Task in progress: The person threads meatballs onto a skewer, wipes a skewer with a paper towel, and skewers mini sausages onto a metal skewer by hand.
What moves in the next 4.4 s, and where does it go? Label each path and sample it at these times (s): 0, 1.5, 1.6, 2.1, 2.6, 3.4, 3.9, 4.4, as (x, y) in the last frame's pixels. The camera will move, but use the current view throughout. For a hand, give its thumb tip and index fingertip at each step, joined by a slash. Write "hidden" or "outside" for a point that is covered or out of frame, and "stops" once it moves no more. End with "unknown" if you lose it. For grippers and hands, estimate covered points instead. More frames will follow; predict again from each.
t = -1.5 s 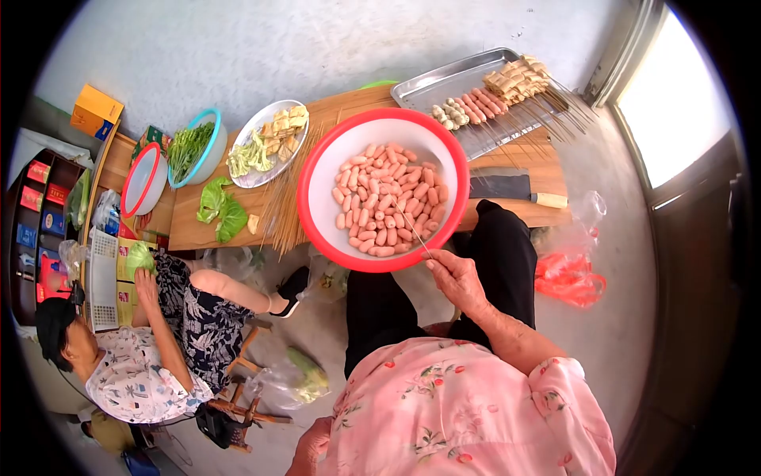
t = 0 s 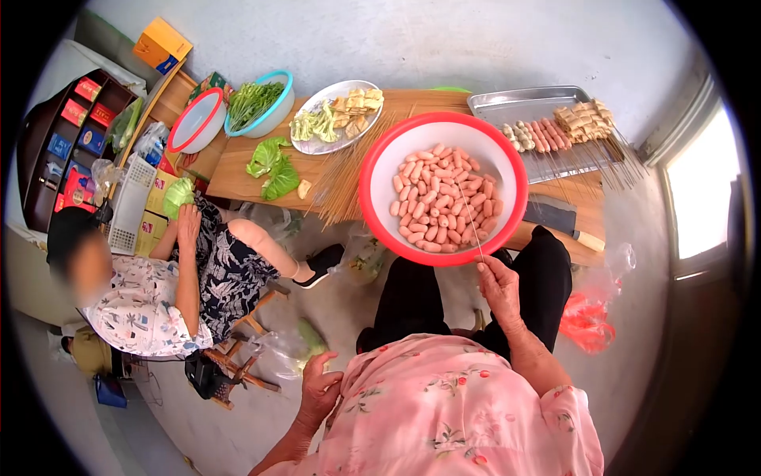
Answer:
thin metal skewer: (472, 224) (438, 201) (443, 199) (447, 198) (469, 187) (428, 190) (485, 189) (481, 196)
white paper towel: hidden (407, 249) (408, 248) (413, 259) (407, 263) (413, 273) (437, 404) (544, 442)
left hand: (343, 380)/(343, 375) (389, 271)/(392, 263) (394, 272)/(394, 262) (404, 268)/(397, 255) (374, 260)/(379, 257) (395, 260)/(394, 247) (384, 389)/(399, 344) (460, 441)/(503, 419)
right hand: (480, 266)/(476, 260) (417, 255)/(413, 258) (419, 257)/(414, 260) (433, 251)/(426, 269) (446, 246)/(439, 250) (427, 258)/(424, 251) (475, 238)/(465, 245) (472, 242)/(464, 253)

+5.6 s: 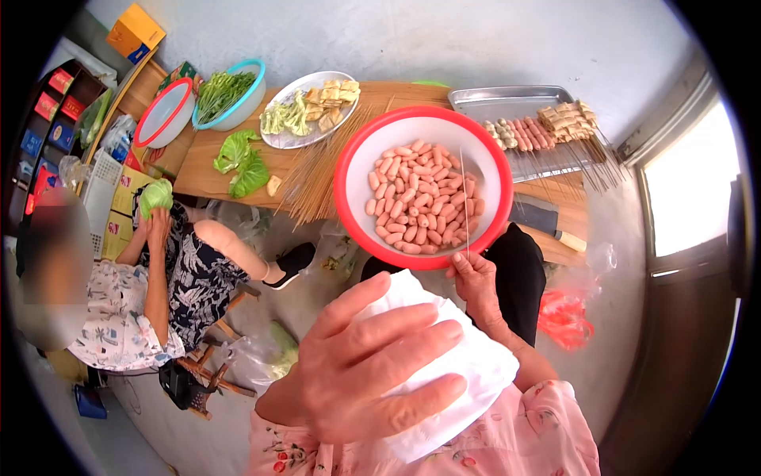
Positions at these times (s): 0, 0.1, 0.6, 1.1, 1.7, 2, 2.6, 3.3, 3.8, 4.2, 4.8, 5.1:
thin metal skewer: (465, 205) (462, 208) (462, 210) (453, 218) (454, 218) (462, 196) (419, 218) (405, 272) (346, 323) (347, 354) (306, 400) (303, 379)
white paper towel: (434, 363) (440, 391) (460, 428) outside (406, 318) (391, 288) (405, 285) (364, 303) (327, 374) (322, 400) hidden hidden
left hand: (442, 406)/(457, 390) (405, 460)/(417, 443) outside outside outside (375, 304)/(390, 293) (397, 294)/(408, 285) (361, 302)/(355, 289) (331, 374)/(333, 373) (329, 405)/(339, 395) (329, 413)/(332, 401) (343, 403)/(346, 391)
right hand: (455, 253)/(451, 270) (454, 253)/(449, 270) (451, 257)/(443, 264) (445, 260)/(439, 269) (446, 259)/(440, 266) (451, 254)/(443, 259) (425, 279)/(420, 260) (397, 309)/(393, 294) (386, 336)/(370, 325) (374, 356)/(370, 350) (378, 400)/(370, 397) (380, 391)/(378, 393)

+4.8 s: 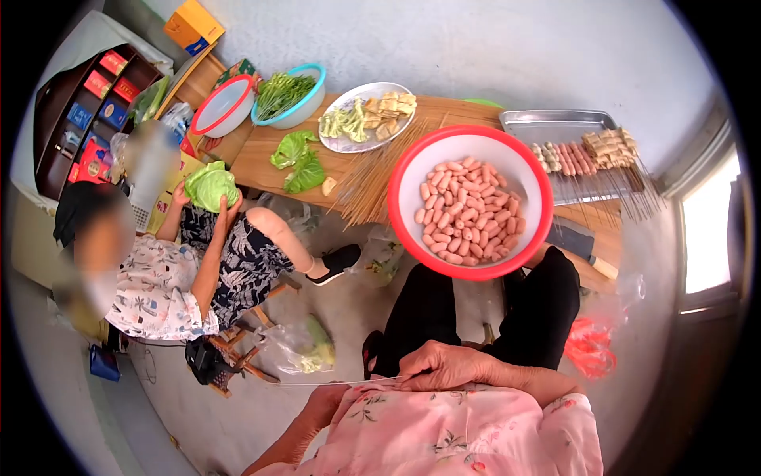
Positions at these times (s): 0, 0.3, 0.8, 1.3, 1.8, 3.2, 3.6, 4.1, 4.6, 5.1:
thin metal skewer: (339, 382) (340, 362) (311, 404) (301, 405) (304, 383) (311, 369) (335, 311) (446, 240) (464, 241) (446, 275)
left hand: (353, 403)/(358, 392) (368, 394)/(373, 384) (372, 391)/(377, 381) (387, 386)/(393, 376) (385, 388)/(391, 378) (413, 378)/(421, 368) (386, 391)/(393, 381) (342, 401)/(351, 396) (347, 395)/(349, 393) (421, 273)/(422, 264)
right hand: (405, 391)/(398, 387) (408, 383)/(406, 385) (358, 411)/(352, 412) (365, 409)/(352, 416) (369, 398)/(361, 407) (378, 392)/(368, 395) (387, 358)/(378, 358) (457, 282)/(450, 282) (475, 275)/(464, 279) (463, 301)/(451, 310)

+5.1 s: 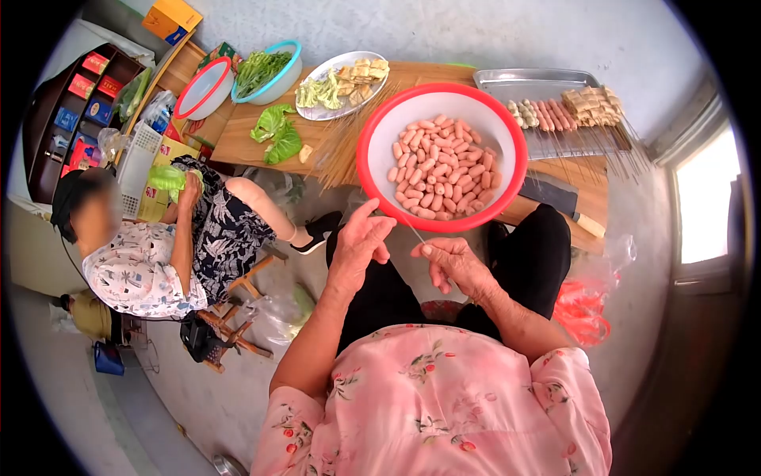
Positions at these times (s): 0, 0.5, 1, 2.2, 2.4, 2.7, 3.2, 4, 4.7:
thin metal skewer: (407, 221) (404, 222) (448, 159) (503, 120) (509, 119) (506, 120) (483, 130) (464, 128) (460, 127)
pink mini sausage: hidden hidden hidden hidden (431, 148) (422, 119) (413, 109) stops
left hand: (378, 218)/(382, 212) (379, 190)/(397, 194) (401, 132)/(414, 136) (432, 161)/(425, 161) (432, 148)/(429, 153) (422, 115)/(427, 117) (407, 103)/(413, 103) stops
right hand: (425, 248)/(415, 258) (419, 235)/(411, 214) (439, 149)/(428, 155) (467, 92)/(457, 109) (471, 92)/(462, 106) (459, 97)/(456, 104) (446, 104)/(438, 118) (430, 107)/(432, 115) (430, 103)/(429, 115)

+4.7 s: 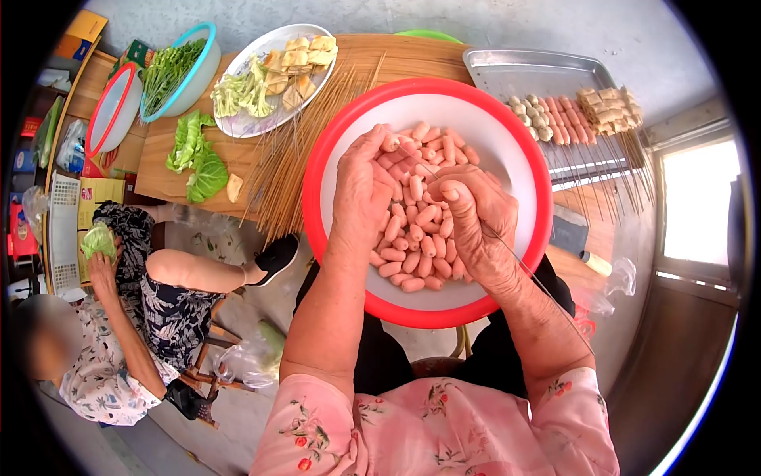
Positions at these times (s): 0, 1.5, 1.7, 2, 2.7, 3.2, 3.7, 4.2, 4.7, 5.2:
thin metal skewer: (505, 246) (463, 280) (454, 271) (465, 215) (463, 169) (494, 152) (491, 150) (491, 179) (488, 189) (489, 190)
pink mini sausage: (389, 143) (406, 153) (410, 153) (393, 140) (411, 141) (455, 125) (448, 126) (425, 147) (421, 157) (424, 156)
left hand: (380, 128)/(390, 131) (397, 135)/(404, 151) (402, 135)/(409, 152) (378, 129)/(393, 128) (398, 134)/(404, 128) (418, 169)/(410, 166) (423, 179)/(416, 171) (365, 131)/(371, 134) (351, 128)/(362, 133) (351, 128)/(362, 131)
right hand: (449, 187)/(439, 194) (416, 216)/(424, 197) (414, 214)/(421, 192) (426, 191)/(426, 169) (454, 158)/(443, 159) (488, 142)/(474, 141) (488, 139)/(475, 141) (458, 162)/(453, 158) (450, 176)/(449, 176) (451, 176)/(452, 175)

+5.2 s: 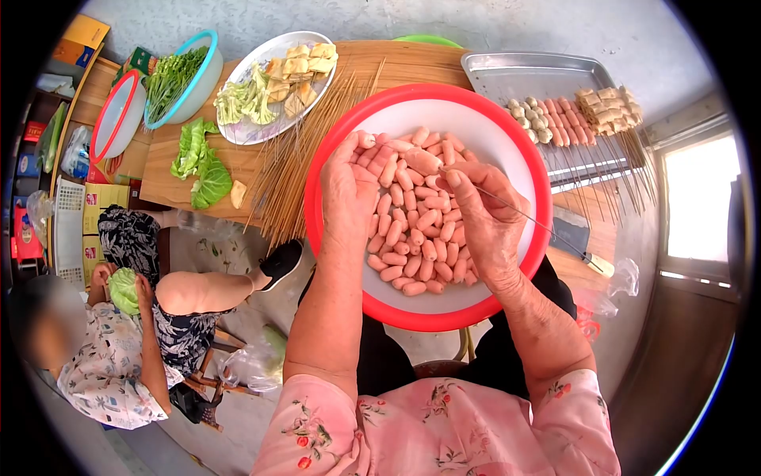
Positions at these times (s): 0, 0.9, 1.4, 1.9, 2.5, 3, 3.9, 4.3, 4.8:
thin metal skewer: (487, 193) (485, 190) (482, 194) (482, 161) (492, 150) (498, 149) (478, 172) (477, 171) (483, 180)
pink mini sausage: (422, 161) (420, 159) (417, 157) (425, 148) (460, 140) (467, 139) (442, 156) (440, 156) (436, 160)
pink mini sausage: (366, 140) (367, 139) (381, 140) (393, 142) (426, 130) (433, 129) (407, 147) stops
left hand: (352, 134)/(363, 137) (354, 133)/(363, 136) (368, 133)/(378, 142) (385, 135)/(404, 145) (397, 138)/(408, 151) (435, 215)/(439, 205) (354, 132)/(365, 140) (352, 132)/(364, 140) (363, 136)/(372, 141)
right hand: (449, 180)/(450, 179) (447, 179)/(447, 176) (442, 180)/(441, 173) (468, 155)/(459, 152) (492, 144)/(478, 146) (499, 143)/(486, 142) (470, 169)/(465, 160) (468, 168)/(463, 159) (461, 174)/(458, 164)

